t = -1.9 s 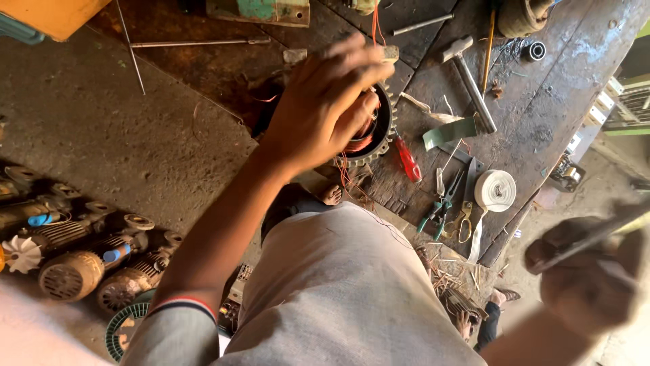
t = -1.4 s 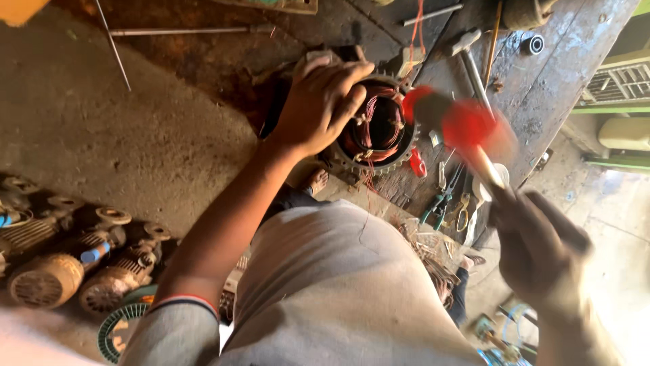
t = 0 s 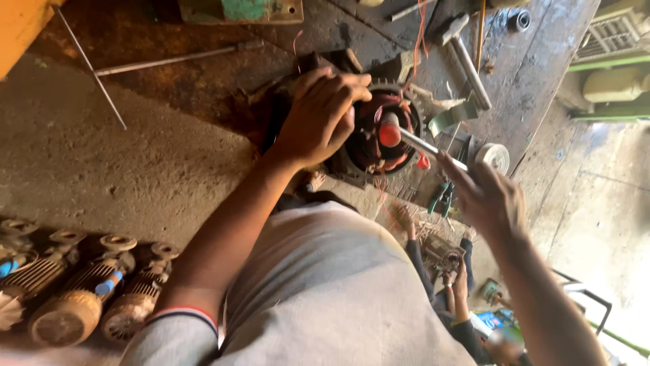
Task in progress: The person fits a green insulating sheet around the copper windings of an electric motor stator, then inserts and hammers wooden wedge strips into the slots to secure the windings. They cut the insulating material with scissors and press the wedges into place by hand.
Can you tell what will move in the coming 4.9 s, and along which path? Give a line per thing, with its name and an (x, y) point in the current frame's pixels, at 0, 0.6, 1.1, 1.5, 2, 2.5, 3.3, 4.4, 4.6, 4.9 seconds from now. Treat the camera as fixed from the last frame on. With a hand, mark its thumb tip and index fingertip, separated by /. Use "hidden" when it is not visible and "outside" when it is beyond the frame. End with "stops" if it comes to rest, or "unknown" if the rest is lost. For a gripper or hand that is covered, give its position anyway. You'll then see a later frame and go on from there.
red-tipped mallet: (418, 143) (432, 144) (419, 156) (421, 153) (457, 154) (531, 165) (460, 226) (481, 134) (450, 149) (440, 155)
right hand: (462, 182)/(444, 167) (467, 188)/(448, 167) (508, 199)/(481, 170) (502, 200)/(474, 177) (510, 214)/(491, 190) (479, 238)/(477, 226) (475, 214)/(471, 208) (508, 213)/(502, 199) (513, 227)/(503, 197) (493, 205)/(480, 191)

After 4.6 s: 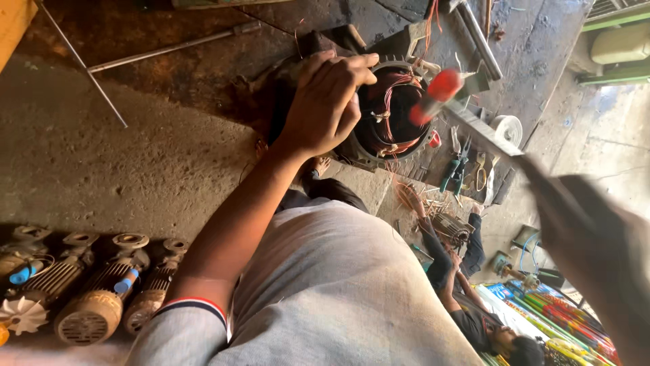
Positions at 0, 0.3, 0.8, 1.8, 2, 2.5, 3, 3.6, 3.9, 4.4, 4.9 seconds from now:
red-tipped mallet: (472, 124) (462, 131) (446, 146) (591, 188) (541, 150) (389, 180) (463, 201) (354, 168) (443, 171) (372, 154) (358, 160)
motor stator with copper windings: (390, 112) (390, 112) (391, 115) (418, 116) (405, 113) (387, 111) (382, 119) (398, 112) (395, 112) stops
left hand: (350, 95)/(367, 78) (354, 96)/(370, 79) (349, 93)/(369, 78) (453, 101)/(465, 55) (414, 124)/(415, 95) (383, 129)/(377, 111) (373, 128)/(367, 118) (373, 148)/(417, 62) (364, 148)/(411, 64) (360, 145)/(407, 68) (360, 148)/(406, 72)
right hand: (544, 202)/(534, 171) (521, 180)/(508, 166) (509, 178)/(489, 168) (543, 275)/(562, 252) (463, 245)/(470, 226) (423, 245)/(428, 213) (437, 270)/(433, 256) (391, 234)/(386, 213) (396, 225)/(404, 198) (381, 226)/(384, 201) (383, 282)/(376, 290)

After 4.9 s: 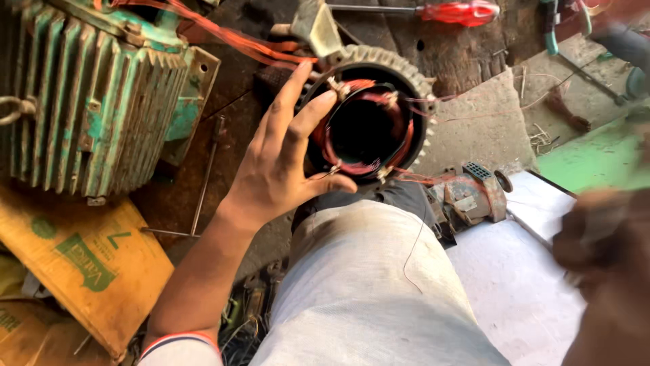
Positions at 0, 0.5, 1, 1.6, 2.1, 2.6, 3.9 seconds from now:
red-tipped mallet: (389, 148) (385, 153) (388, 133) (544, 38) (500, 134) hidden outside
left hand: (359, 192)/(328, 92) (361, 188)/(325, 102) (364, 185)/(324, 109) (362, 178)/(329, 137) (363, 177)/(327, 139) (362, 177)/(329, 119) (270, 45)/(235, 24)
right hand: (526, 224)/(523, 234) (449, 220)/(445, 196) (442, 212)/(431, 160) (534, 236)/(511, 171) (539, 232)/(519, 174) (548, 241)/(531, 193) outside

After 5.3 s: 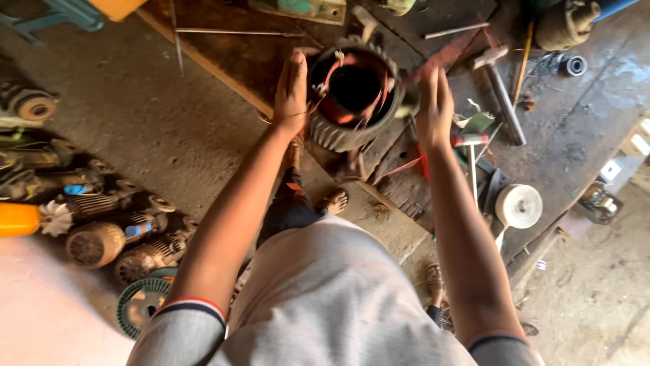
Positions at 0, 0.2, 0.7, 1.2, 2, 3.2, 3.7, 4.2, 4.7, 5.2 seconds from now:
motor stator with copper windings: (353, 94) (356, 110) (353, 98) (353, 98) (353, 98) (349, 95) (351, 98) stops
left hand: (302, 36)/(312, 24) (319, 33)/(344, 37) (299, 102)/(289, 79) (272, 105)/(274, 103) (245, 132)/(237, 126) (390, 123)/(390, 117) (409, 120)/(398, 115) (438, 138)/(427, 128) (420, 151)/(399, 139) (424, 56)/(403, 62)
right hand: (429, 58)/(412, 58) (420, 132)/(412, 120) (375, 167)/(400, 139) (395, 98)/(372, 100) (290, 119)/(292, 102) (383, 204)/(383, 200) (400, 182)/(403, 174) (403, 140)/(410, 135) (401, 190)/(400, 191) (422, 202)/(410, 198)

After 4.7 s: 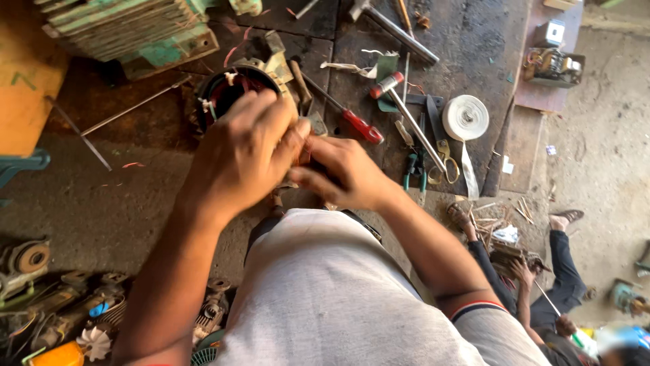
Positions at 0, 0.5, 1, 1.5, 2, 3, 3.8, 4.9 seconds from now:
left hand: (298, 127)/(276, 126) (242, 46)/(237, 59) outside/(165, 18) (160, 143)/(100, 65) (133, 119)/(140, 100) (237, 136)/(227, 125) (150, 213)/(160, 218) (224, 157)/(232, 148)
right hand: (308, 169)/(316, 168) (332, 169)/(326, 170) (442, 169)/(424, 187) (416, 112)/(389, 116) (320, 126)/(324, 109) (281, 90)/(280, 84) (351, 204)/(360, 182) (317, 138)/(312, 130)

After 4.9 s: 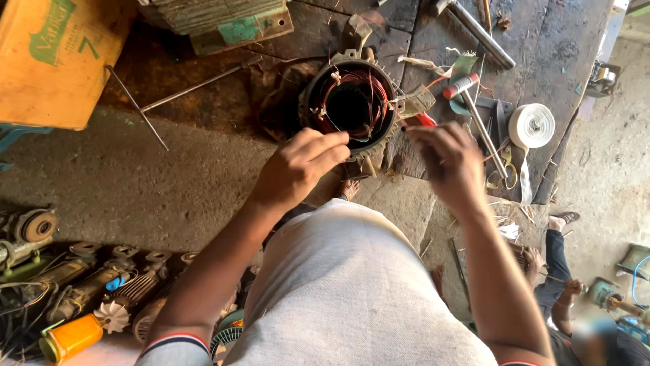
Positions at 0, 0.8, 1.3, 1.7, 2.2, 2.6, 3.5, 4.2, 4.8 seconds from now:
brass-handled scissors: (504, 153) (504, 153) (504, 153) (504, 153) (504, 153) (504, 153) (506, 159) (497, 215) (465, 184)
thin white insulating sleeve: (479, 78) (479, 78) (479, 78) (482, 65) (473, 140) (352, 149) (449, 205) (499, 124) (484, 137)
left hand: (334, 156)/(347, 148) (373, 154)/(371, 146) (325, 179)/(321, 170) (315, 174)/(313, 169) (340, 168)/(341, 160) (344, 171)/(344, 162) (413, 196)/(412, 190) (479, 134)/(474, 132) (467, 141)/(460, 140)
right hand: (419, 141)/(414, 133) (374, 159)/(373, 151) (474, 108)/(475, 111) (485, 70)/(489, 64) (470, 161)/(473, 153) (362, 157)/(358, 147) (498, 172)/(497, 170) (481, 214)/(477, 215) (456, 199)/(453, 209)

